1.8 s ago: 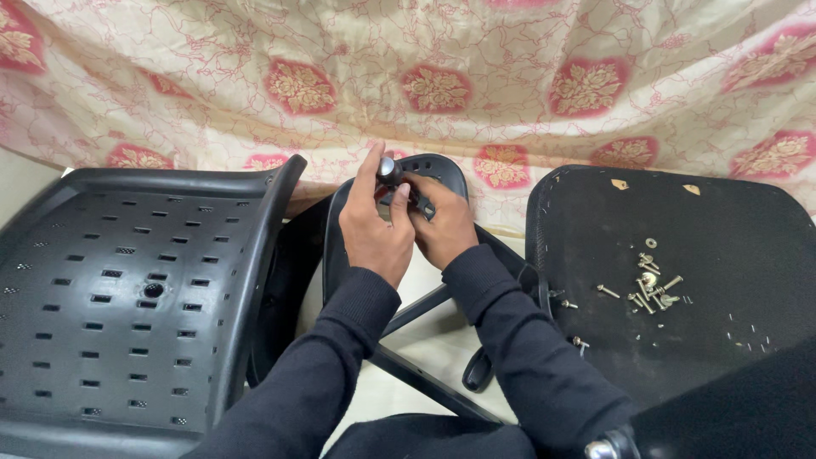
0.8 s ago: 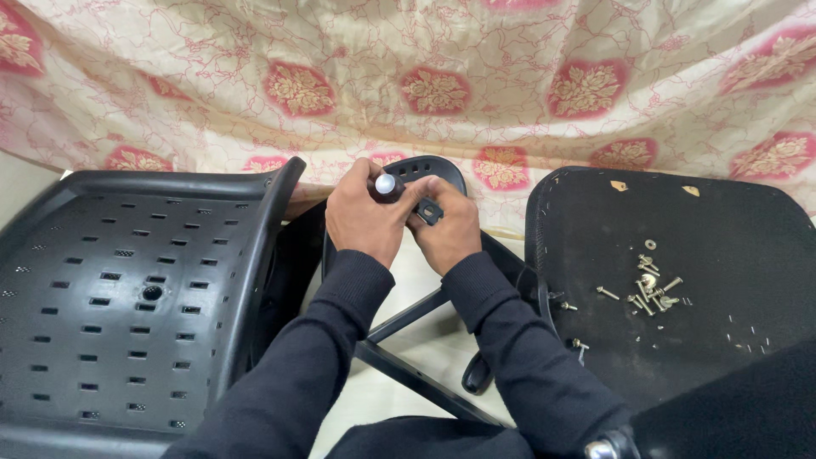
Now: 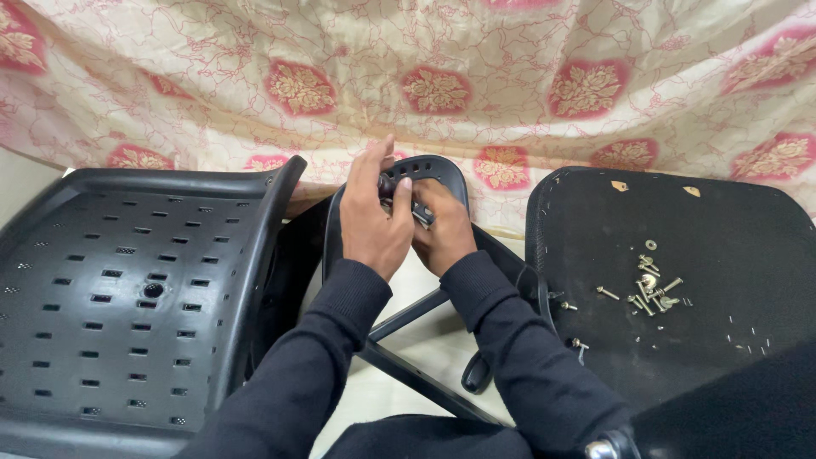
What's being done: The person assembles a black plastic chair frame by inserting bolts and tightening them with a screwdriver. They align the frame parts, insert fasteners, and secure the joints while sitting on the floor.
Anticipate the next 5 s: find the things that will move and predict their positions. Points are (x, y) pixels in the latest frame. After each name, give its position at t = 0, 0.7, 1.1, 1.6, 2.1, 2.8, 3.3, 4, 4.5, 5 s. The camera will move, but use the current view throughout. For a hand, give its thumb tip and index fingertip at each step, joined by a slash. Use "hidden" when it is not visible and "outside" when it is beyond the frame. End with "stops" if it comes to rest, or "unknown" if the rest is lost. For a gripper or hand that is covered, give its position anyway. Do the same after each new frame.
screwdriver with dark red handle: (386, 184) (393, 183) (383, 194) (374, 181) (383, 187) (413, 231) (403, 215) (401, 224) (398, 232) (386, 243)
black plastic chair frame with perforated armrest: (335, 217) (340, 211) (327, 249) (417, 204) (422, 202) (379, 185) (398, 191) (393, 191) (376, 186) (371, 186)
left hand: (407, 181)/(390, 138) (408, 183)/(383, 133) (420, 187)/(380, 201) (406, 178)/(377, 181) (398, 203)/(386, 183) (405, 245)/(404, 233) (399, 212)/(379, 207) (398, 219)/(376, 212) (394, 231)/(375, 244) (389, 228)/(400, 238)
right hand: (400, 212)/(399, 188) (398, 208)/(399, 187) (402, 216)/(412, 192) (440, 210)/(450, 186) (463, 234)/(476, 214) (462, 238)/(473, 219) (463, 240)/(474, 221) (462, 240)/(473, 220) (462, 240)/(473, 220) (430, 237)/(440, 202)

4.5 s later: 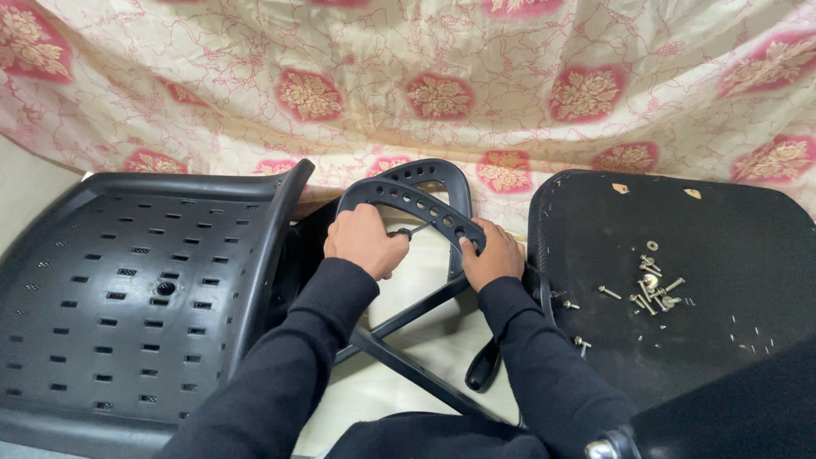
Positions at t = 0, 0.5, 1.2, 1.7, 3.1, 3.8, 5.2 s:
screwdriver with dark red handle: (400, 235) (389, 246) (422, 225) (464, 202) (469, 192) (462, 195) (442, 183)
left hand: (396, 234)/(378, 246) (392, 231)/(403, 240) (412, 208)/(420, 220) (382, 261)/(334, 238) (370, 258)/(364, 275) stops
right hand: (464, 242)/(475, 223) (432, 239)/(442, 205) (401, 235)/(405, 200) (451, 194)/(462, 190) (471, 203)/(468, 168) (451, 193)/(461, 168) (441, 191)/(450, 168)

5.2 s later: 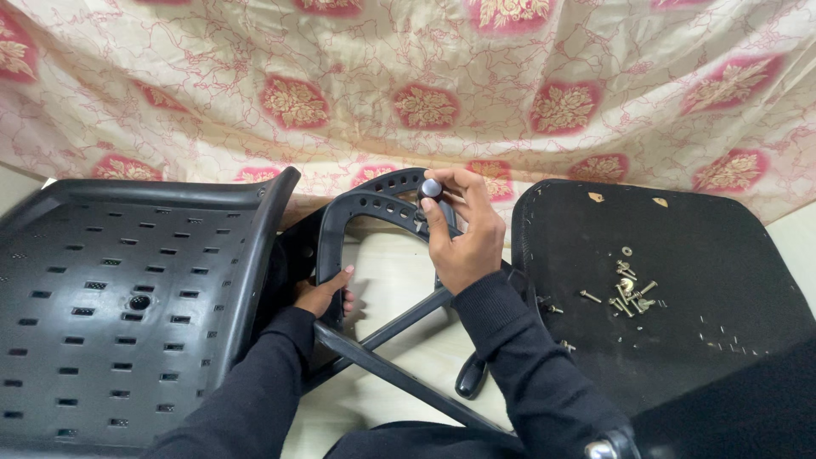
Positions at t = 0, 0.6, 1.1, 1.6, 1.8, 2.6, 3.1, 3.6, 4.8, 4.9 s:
screwdriver with dark red handle: (430, 194) (437, 194) (426, 200) (434, 199) (440, 199) (435, 193) (449, 199) stops
right hand: (429, 202)/(438, 178) (435, 194)/(444, 175) (412, 205)/(426, 194) (427, 206)/(435, 192) (424, 203)/(442, 196) (438, 198)/(441, 188) (433, 199)/(457, 196) (428, 205)/(443, 193) (441, 202)/(446, 177) (431, 204)/(446, 185)

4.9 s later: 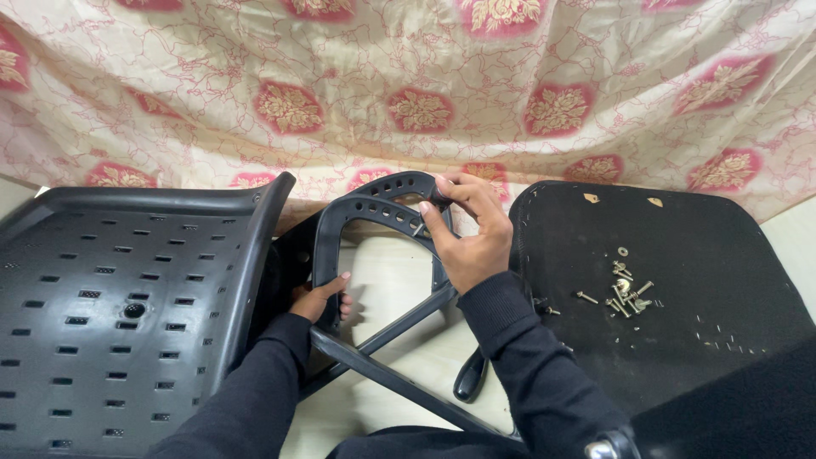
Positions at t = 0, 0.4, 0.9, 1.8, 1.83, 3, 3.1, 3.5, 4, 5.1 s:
left hand: (348, 276)/(346, 290) (348, 276)/(346, 291) (349, 276)/(347, 290) (347, 279)/(344, 292) (347, 278)/(344, 292) (349, 278)/(346, 291) (349, 279)/(346, 292) (349, 278)/(346, 292) (348, 275)/(345, 289) (351, 278)/(317, 288)
right hand: (426, 207)/(440, 187) (442, 201)/(448, 183) (416, 211)/(425, 202) (437, 204)/(448, 186) (438, 204)/(447, 185) (416, 212)/(430, 189) (424, 211)/(429, 187) (452, 201)/(452, 180) (438, 199)/(444, 188) (418, 199)/(431, 185)

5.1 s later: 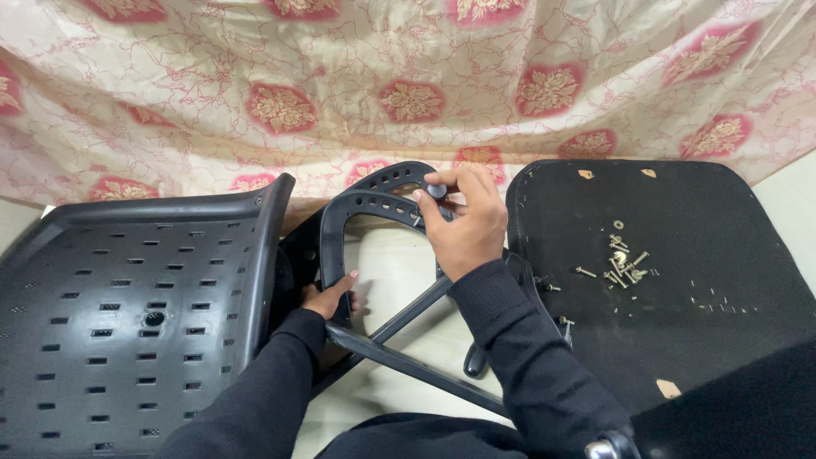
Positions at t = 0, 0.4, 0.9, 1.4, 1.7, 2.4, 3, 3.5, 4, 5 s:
screwdriver with dark red handle: (435, 194) (432, 213) (419, 216) (410, 201) (403, 189) (401, 201) (402, 203) (408, 198) (409, 188) (399, 196)
left hand: (354, 275)/(321, 289) (353, 278)/(348, 290) (354, 285)/(330, 293) (424, 206)/(423, 187) (410, 203)/(410, 194) (414, 210)/(411, 219) (409, 224)/(408, 221) (408, 227)/(407, 223) (412, 223)/(409, 225) (409, 224)/(409, 218)
right hand: (419, 194)/(430, 180) (419, 207)/(435, 213) (421, 227)/(414, 223) (402, 198)/(412, 177) (390, 200)/(408, 168) (390, 202)/(399, 185) (396, 205)/(406, 199) (396, 202)/(408, 195) (402, 196)/(402, 186) (389, 200)/(396, 182)

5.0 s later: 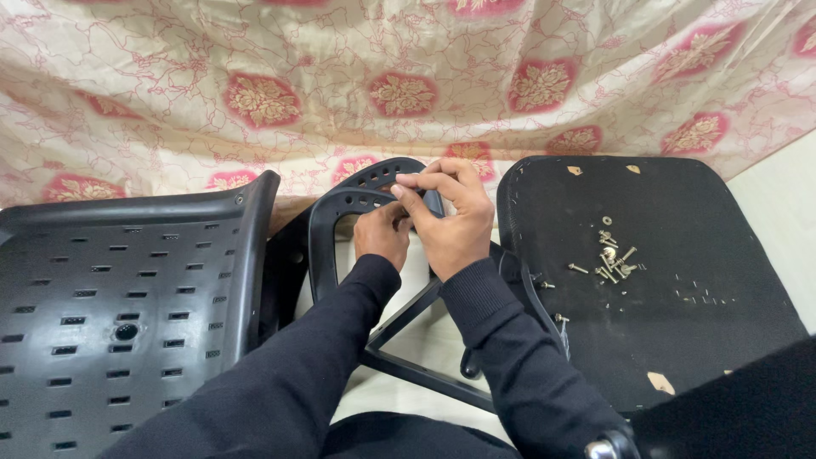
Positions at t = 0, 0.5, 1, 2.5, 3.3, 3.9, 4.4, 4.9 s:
screwdriver with dark red handle: (411, 189) (410, 191) (433, 186) (405, 189) (425, 180) (416, 197) (387, 215) (390, 216)
left hand: (409, 218)/(408, 211) (416, 216)/(409, 215) (417, 217)/(413, 216) (414, 205)/(405, 218) (416, 205)/(409, 205) (414, 215)/(414, 203) (409, 226)/(399, 212) (401, 227)/(389, 205)
right hand: (400, 193)/(407, 175) (396, 191)/(405, 185) (417, 192)/(429, 160) (395, 195)/(409, 167) (411, 192)/(431, 150) (410, 207)/(415, 161) (384, 224)/(388, 202) (376, 234)/(391, 209)

